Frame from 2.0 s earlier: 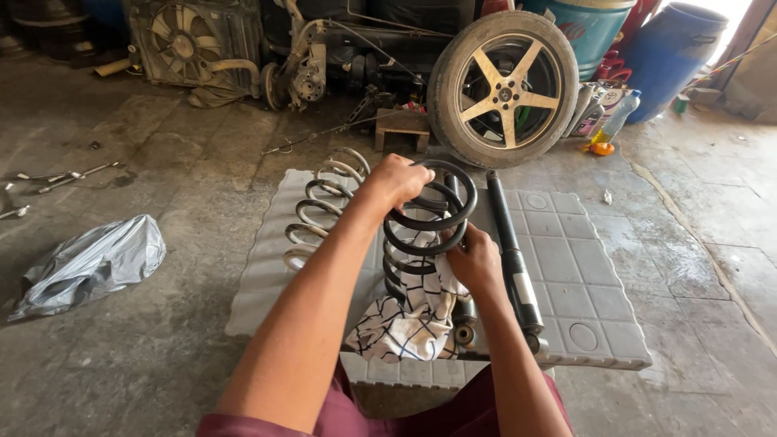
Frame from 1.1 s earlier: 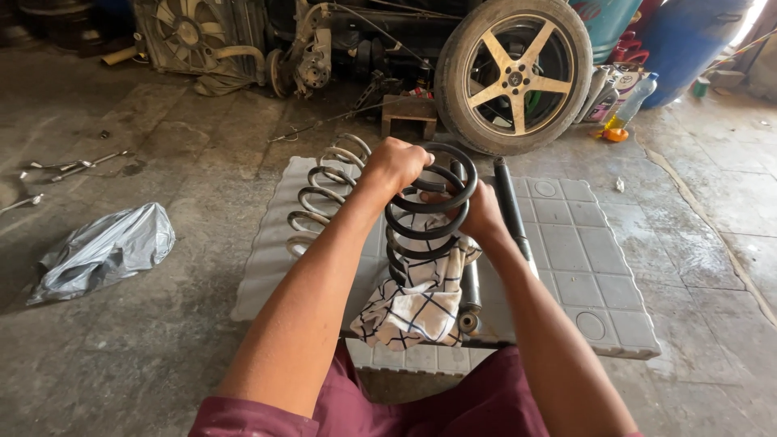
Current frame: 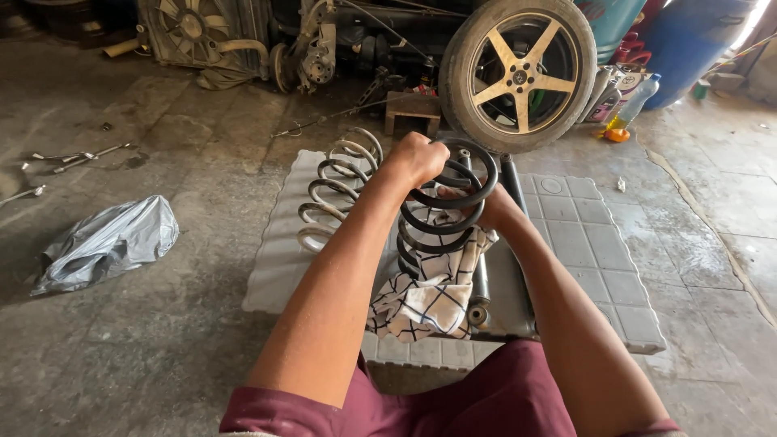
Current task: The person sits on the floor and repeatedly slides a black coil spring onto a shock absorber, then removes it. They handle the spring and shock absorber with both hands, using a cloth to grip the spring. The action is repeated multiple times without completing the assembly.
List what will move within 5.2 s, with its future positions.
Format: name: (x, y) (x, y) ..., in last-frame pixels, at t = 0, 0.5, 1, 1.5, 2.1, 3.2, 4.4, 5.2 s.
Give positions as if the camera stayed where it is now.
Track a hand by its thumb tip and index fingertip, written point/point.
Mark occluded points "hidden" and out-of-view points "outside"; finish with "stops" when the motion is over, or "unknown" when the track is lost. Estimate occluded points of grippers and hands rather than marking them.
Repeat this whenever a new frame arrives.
left hand: (440, 159)/(439, 163) (444, 151)/(440, 153) (450, 153)/(434, 144) (461, 169)/(458, 153) (444, 173)/(455, 157) (451, 173)/(458, 173) (442, 174)/(448, 176) (444, 176)/(450, 183)
right hand: (456, 200)/(467, 207) (450, 190)/(456, 218) (448, 193)/(450, 213) (457, 194)/(460, 212) (457, 205)/(453, 226) (446, 199)/(451, 222) (464, 181)/(462, 207) (465, 213)/(457, 239)

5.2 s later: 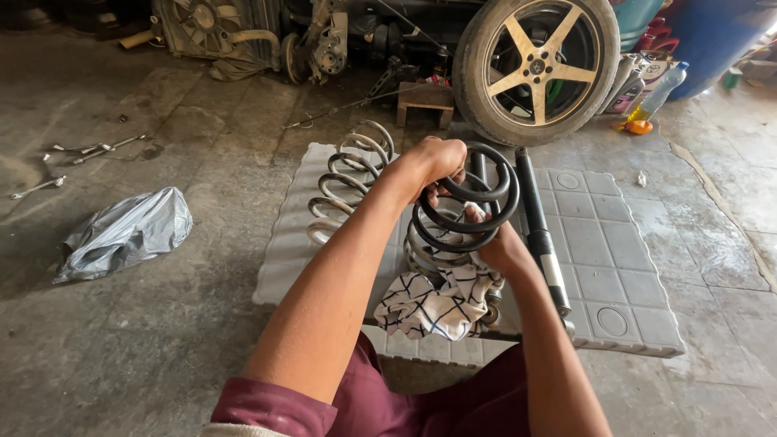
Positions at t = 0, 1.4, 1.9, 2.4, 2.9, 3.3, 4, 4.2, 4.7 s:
black coil spring: (461, 209) (459, 212) (461, 206) (472, 208) (471, 206) (476, 207) (477, 202) stops
white checked cloth: (437, 299) (426, 307) (438, 298) (439, 302) (447, 302) (465, 288) stops
left hand: (455, 175)/(461, 183) (453, 181)/(460, 187) (463, 168)/(465, 171) (469, 171)/(462, 170) (470, 169)/(468, 169) (502, 161)/(500, 147) (476, 166)/(472, 162) (489, 205)/(470, 208) (506, 227)/(466, 213)
right hand: (476, 213)/(467, 239) (477, 219)/(469, 231) (487, 205)/(477, 220) (483, 224)/(475, 229) (476, 183)/(471, 199) (444, 185)/(445, 183) (445, 191)/(448, 185) (450, 193)/(452, 190) (476, 225)/(478, 228)

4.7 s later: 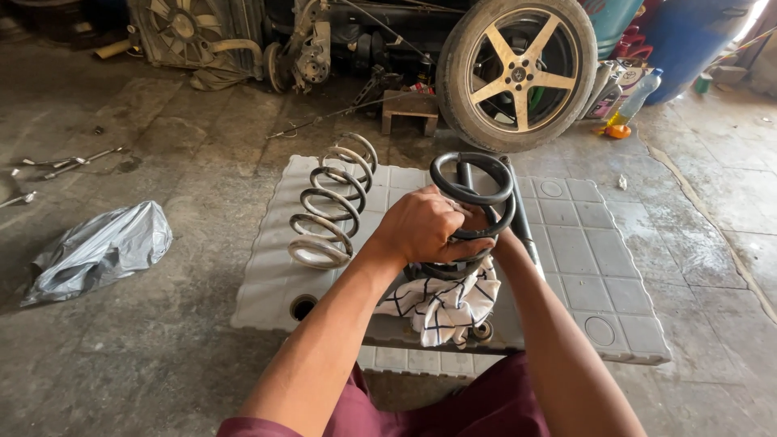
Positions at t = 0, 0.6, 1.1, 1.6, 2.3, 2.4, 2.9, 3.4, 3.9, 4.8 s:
white checked cloth: (447, 301) (442, 307) (432, 311) (439, 307) (424, 311) (428, 311) (441, 307) (441, 312) (425, 320) (445, 308)
left hand: (491, 247)/(450, 231) (490, 250)/(451, 232) (487, 259)/(447, 243) (489, 256)/(444, 244) (491, 259)/(448, 246) (491, 258)/(446, 247) (495, 250)/(451, 244) (496, 256)/(461, 241) (498, 251)/(455, 244) (498, 250)/(463, 236)
right hand: (462, 239)/(463, 241) (460, 243)/(461, 255) (468, 243)/(464, 264) (476, 221)/(471, 237) (477, 256)/(469, 272) (475, 257)/(472, 271) (476, 244)/(481, 232) (472, 263)/(478, 252) (466, 278)/(473, 270) (468, 265)/(477, 267)

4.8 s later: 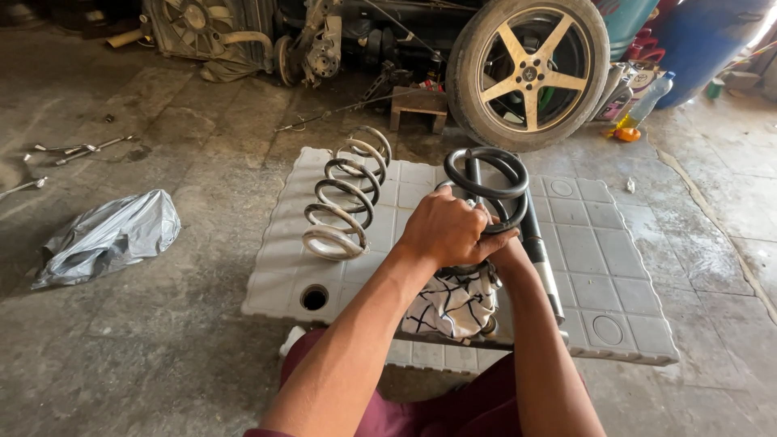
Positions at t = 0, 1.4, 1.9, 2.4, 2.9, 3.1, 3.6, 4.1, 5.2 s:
black coil spring: (478, 208) (474, 206) (475, 206) (468, 205) (458, 199) stops
white checked cloth: (453, 302) (453, 304) (449, 319) (445, 304) (447, 301) (444, 303) (441, 304) (445, 300) (452, 303)
left hand: (514, 241)/(478, 227) (515, 235)/(479, 225) (528, 224)/(484, 230) (498, 251)/(465, 237) (488, 235)/(462, 224) (490, 231)/(463, 224) (499, 233)/(460, 232) (495, 229)/(462, 228) (505, 229)/(469, 234)
right hand: (477, 260)/(486, 262) (473, 241)/(512, 226) (472, 252)/(483, 246) (477, 255)/(479, 256) (472, 238)/(466, 240) (471, 240)/(470, 236) (467, 245)/(473, 253) (466, 240)/(472, 220) (469, 253)/(490, 222)

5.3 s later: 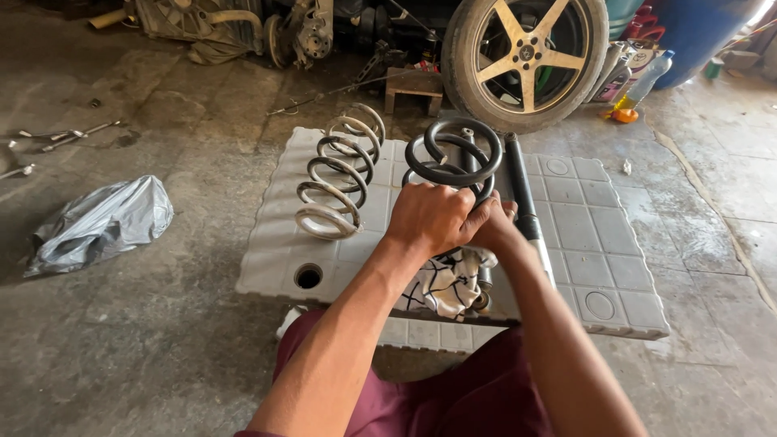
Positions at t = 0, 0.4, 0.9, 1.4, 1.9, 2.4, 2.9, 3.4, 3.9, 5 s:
black coil spring: (448, 185) (446, 183) (442, 186) (435, 182) (430, 183) (431, 186) (424, 183) (416, 172) stops
white checked cloth: (447, 282) (452, 284) (438, 299) (437, 278) (436, 281) (420, 290) (431, 284) (428, 275) stops
left hand: (495, 205)/(457, 213) (494, 198)/(461, 204) (491, 191)/(465, 204) (468, 222)/(440, 214) (465, 210)/(431, 219) (449, 202)/(440, 219) (471, 206)/(432, 215) (465, 189)/(431, 208) (472, 174)/(442, 194) (471, 181)/(442, 200)
right hand: (468, 223)/(469, 204) (456, 221)/(487, 181) (459, 241)/(465, 238) (450, 220)/(448, 213) (435, 227)/(447, 206) (439, 234)/(480, 201) (442, 231)/(463, 206) (447, 216)/(451, 207) (434, 221)/(439, 218) (436, 214)/(440, 205)

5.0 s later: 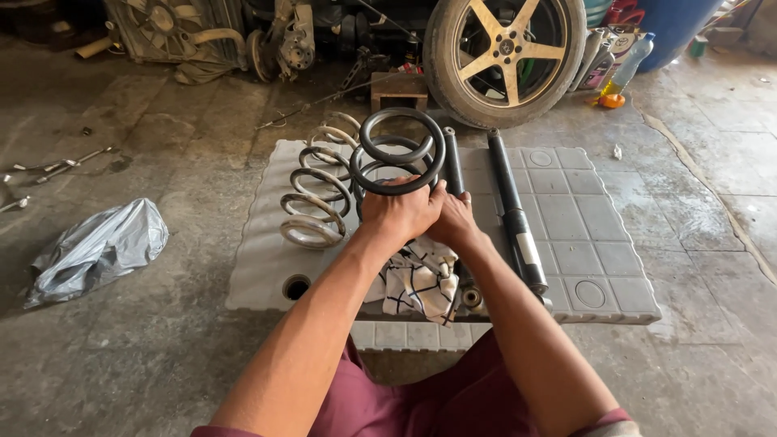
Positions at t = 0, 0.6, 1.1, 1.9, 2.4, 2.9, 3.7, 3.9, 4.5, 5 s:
black coil spring: (396, 178) (395, 183) (396, 184) (395, 184) (419, 187) (416, 187) (424, 192) stops
white checked cloth: (416, 280) (401, 301) (416, 296) (396, 314) (410, 290) (406, 301) stops
black shock absorber with brown bushing: (455, 176) (455, 176) (455, 176) (455, 176) (477, 209) stops
left hand: (445, 181)/(421, 202) (446, 169)/(420, 194) (445, 184)/(422, 206) (447, 174)/(425, 195) (440, 226)/(414, 220) (440, 219)/(409, 229) (452, 228)/(423, 229) (450, 228)/(418, 232) (457, 214)/(422, 222) (447, 217)/(417, 227)
right hand: (419, 216)/(424, 207) (411, 227)/(421, 213) (417, 212)/(430, 186) (411, 243)/(414, 240) (437, 229)/(436, 217) (433, 227)/(431, 224) (425, 244)/(436, 235) (431, 229)/(431, 215) (423, 234)/(440, 215) (428, 217)/(434, 231)

